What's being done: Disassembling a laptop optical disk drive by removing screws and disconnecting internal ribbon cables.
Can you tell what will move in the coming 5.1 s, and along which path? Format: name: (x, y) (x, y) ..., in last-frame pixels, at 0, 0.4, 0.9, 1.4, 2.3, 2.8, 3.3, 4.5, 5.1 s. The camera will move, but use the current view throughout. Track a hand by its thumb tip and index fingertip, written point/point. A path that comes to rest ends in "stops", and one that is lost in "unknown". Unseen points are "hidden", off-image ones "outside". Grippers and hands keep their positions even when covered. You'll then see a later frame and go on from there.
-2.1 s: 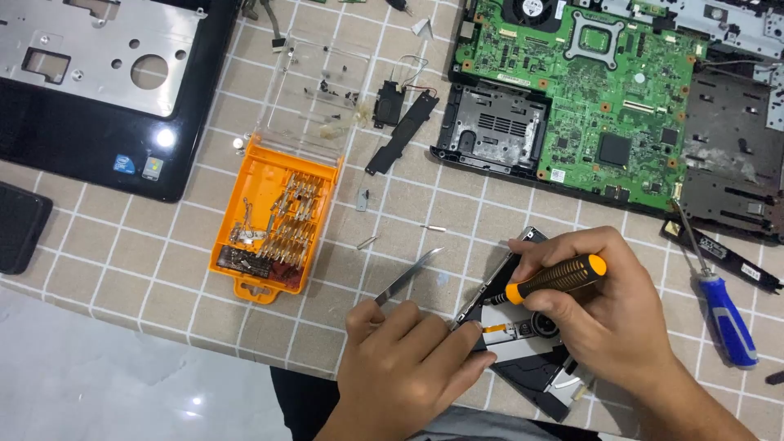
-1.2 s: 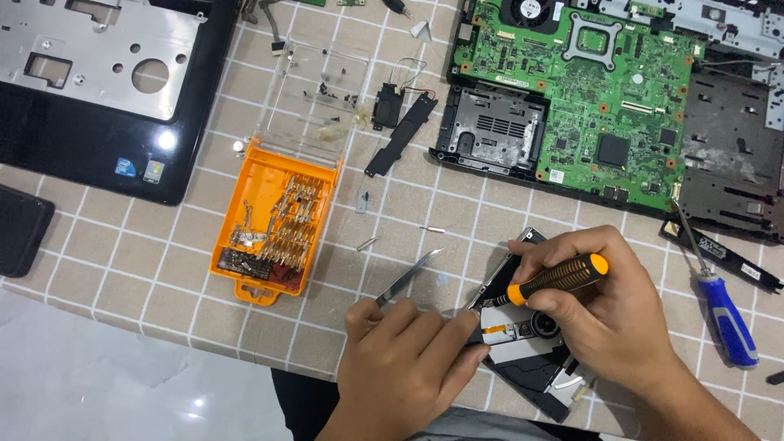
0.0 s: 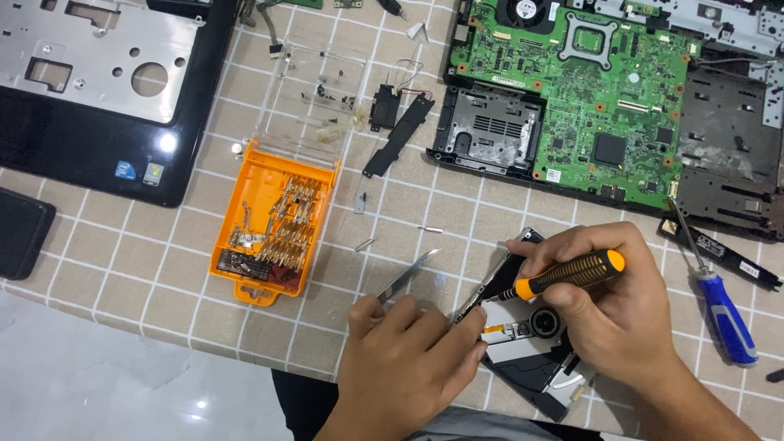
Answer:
black and silver optical disk drive: (529, 328) (528, 331) (529, 326) (532, 324) (532, 324) (526, 333) (509, 335) (531, 318) (575, 243)
orange and black screwdriver: (564, 276) (551, 289) (578, 278) (708, 316) (673, 346) stops
metal tweezers: (404, 278) (404, 278) (404, 278) (424, 268) (538, 348) (513, 310) (488, 315) hidden hidden
left hand: (480, 341)/(477, 315) (481, 342)/(477, 323) (480, 342)/(475, 327) (425, 323)/(434, 282) (509, 370)/(480, 336) (478, 361)/(466, 331) (469, 358)/(460, 331) (500, 391)/(471, 320) (503, 316)/(483, 262)
right hand: (555, 293)/(565, 254) (535, 312)/(552, 270) (571, 299)/(584, 256) (665, 311)/(712, 310) (591, 348)/(553, 350) (523, 332)/(524, 325) (527, 344)/(529, 364) (589, 298)/(596, 296) (634, 260)/(662, 252)

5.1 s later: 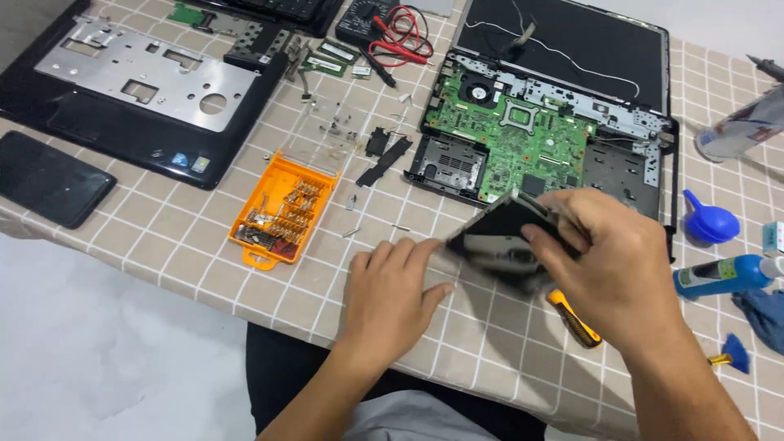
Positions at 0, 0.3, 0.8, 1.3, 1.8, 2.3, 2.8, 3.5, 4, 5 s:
black and silver optical disk drive: (507, 243) (497, 275) (504, 267) (509, 254) (534, 276) (515, 301) (450, 291) (496, 220) (722, 13) outside
metal tweezers: hidden hidden (508, 367) (567, 359) (665, 256) (626, 284) (611, 241) (590, 182) outside outside
left hand: (450, 286)/(438, 245) (442, 284)/(435, 248) (446, 285)/(435, 248) (444, 280)/(425, 224) (468, 251)/(472, 211) (466, 294)/(468, 246) (432, 242)/(437, 214) (493, 158)/(507, 147) outside outside
right hand: (529, 231)/(544, 223) (502, 318)/(516, 325) (500, 316)/(521, 328) (541, 292)/(568, 315) (588, 249)/(635, 291) (561, 283)/(601, 314) (546, 260)/(531, 295) (579, 182)/(573, 157) outside outside

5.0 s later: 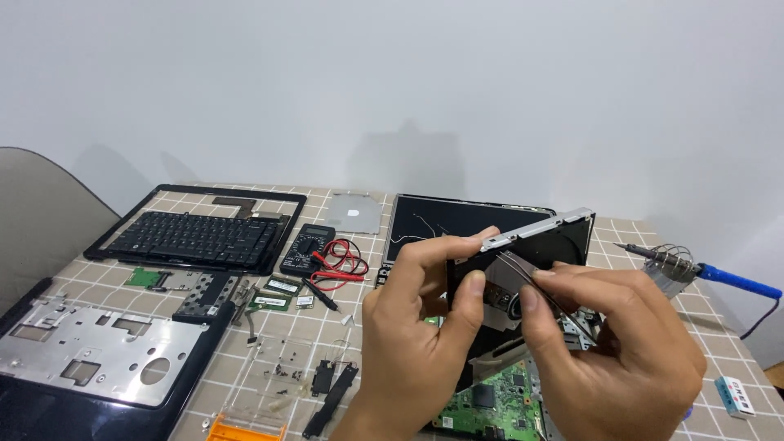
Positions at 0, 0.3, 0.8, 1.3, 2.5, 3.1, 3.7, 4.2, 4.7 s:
black and silver optical disk drive: (514, 292) (511, 296) (516, 291) (509, 300) (491, 281) (495, 292) (498, 293) (497, 284) (494, 294)
metal tweezers: (545, 294) (549, 297) (546, 292) (535, 286) (543, 286) (529, 292) (526, 290) (521, 279) (607, 237)
left hand: (478, 278)/(477, 248) (476, 280)/(479, 248) (484, 286)/(484, 253) (475, 280)/(473, 249) (469, 275)/(472, 241) (458, 268)/(459, 241) (463, 274)/(464, 242) (475, 283)/(480, 248) (459, 276)/(450, 245)
right hand: (536, 275)/(545, 277) (537, 277)/(550, 278) (540, 275)/(545, 283) (533, 277)/(536, 287) (552, 303)/(557, 293) (524, 283)/(532, 284) (523, 283)/(528, 288) (531, 289)/(536, 282) (623, 244)/(588, 256)

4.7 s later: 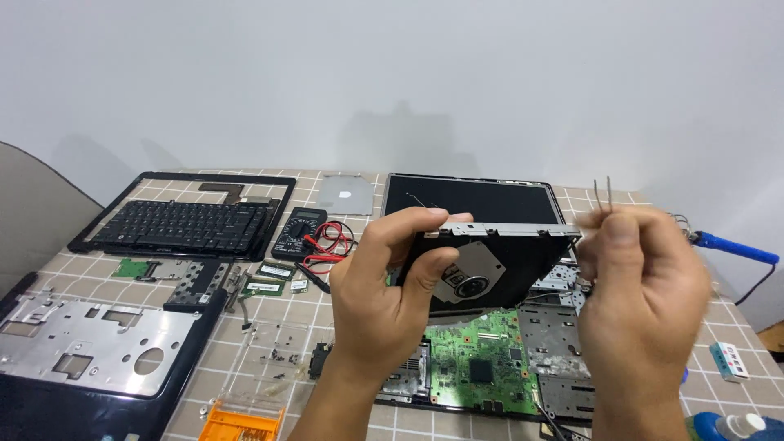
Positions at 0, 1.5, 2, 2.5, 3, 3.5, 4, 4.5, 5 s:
black and silver optical disk drive: (485, 269) (560, 363) outside outside outside stops
metal tweezers: (604, 206) (666, 368) outside outside outside outside outside stops
left hand: (447, 252)/(437, 219) (375, 371)/(369, 329) outside/(389, 428) outside/(444, 432) (435, 431)/(433, 416) (421, 411)/(424, 399) (403, 401)/(415, 397) (409, 400)/(417, 406) outside
right hand: (621, 212)/(584, 227) (617, 394)/(645, 425) outside outside outside outside (454, 377)/(447, 364) (449, 365)/(450, 361) (446, 359)/(454, 362)

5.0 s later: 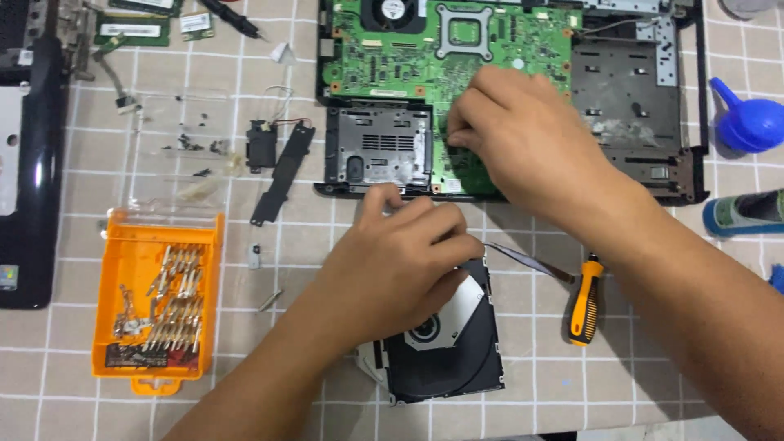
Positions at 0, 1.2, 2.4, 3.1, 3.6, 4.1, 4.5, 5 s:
left hand: (454, 258)/(461, 258) (466, 247)/(476, 265) (451, 319)/(466, 257) (474, 307)/(463, 269) (468, 305)/(462, 273) (467, 259)/(469, 280) (457, 292)/(473, 270) (378, 335)/(407, 330)
right hand: (454, 126)/(465, 130) (513, 383)/(504, 373) (490, 388)/(487, 386) (489, 397)/(485, 393) (489, 395)/(481, 390) (490, 397)/(485, 392) (538, 384)/(518, 375) (524, 337)/(472, 311)

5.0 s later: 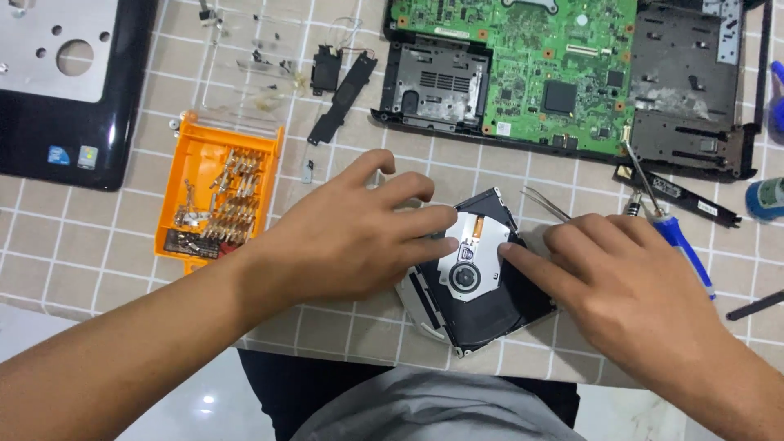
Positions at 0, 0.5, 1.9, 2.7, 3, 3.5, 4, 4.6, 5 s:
black and silver optical disk drive: (475, 272) (471, 271) (489, 312) stops
metal tweezers: (549, 206) (549, 206) (549, 206) (549, 206) (549, 206) (549, 206) (549, 206) (549, 206) (556, 226)
left hand: (420, 245)/(448, 244) (423, 223)/(419, 233) (464, 236)/(457, 251) (464, 241)/(456, 246) (463, 242)/(455, 245) (463, 241)/(456, 246) (463, 241)/(458, 246) (460, 255)/(470, 256) (465, 261)/(484, 243)
right hand: (556, 275)/(507, 245) (562, 261)/(510, 234) (494, 257)/(516, 168) (485, 257)/(491, 181) (487, 255)/(488, 182) (486, 252)/(484, 202) (532, 263)/(572, 211) (569, 252)/(579, 216) (580, 247)/(593, 234)

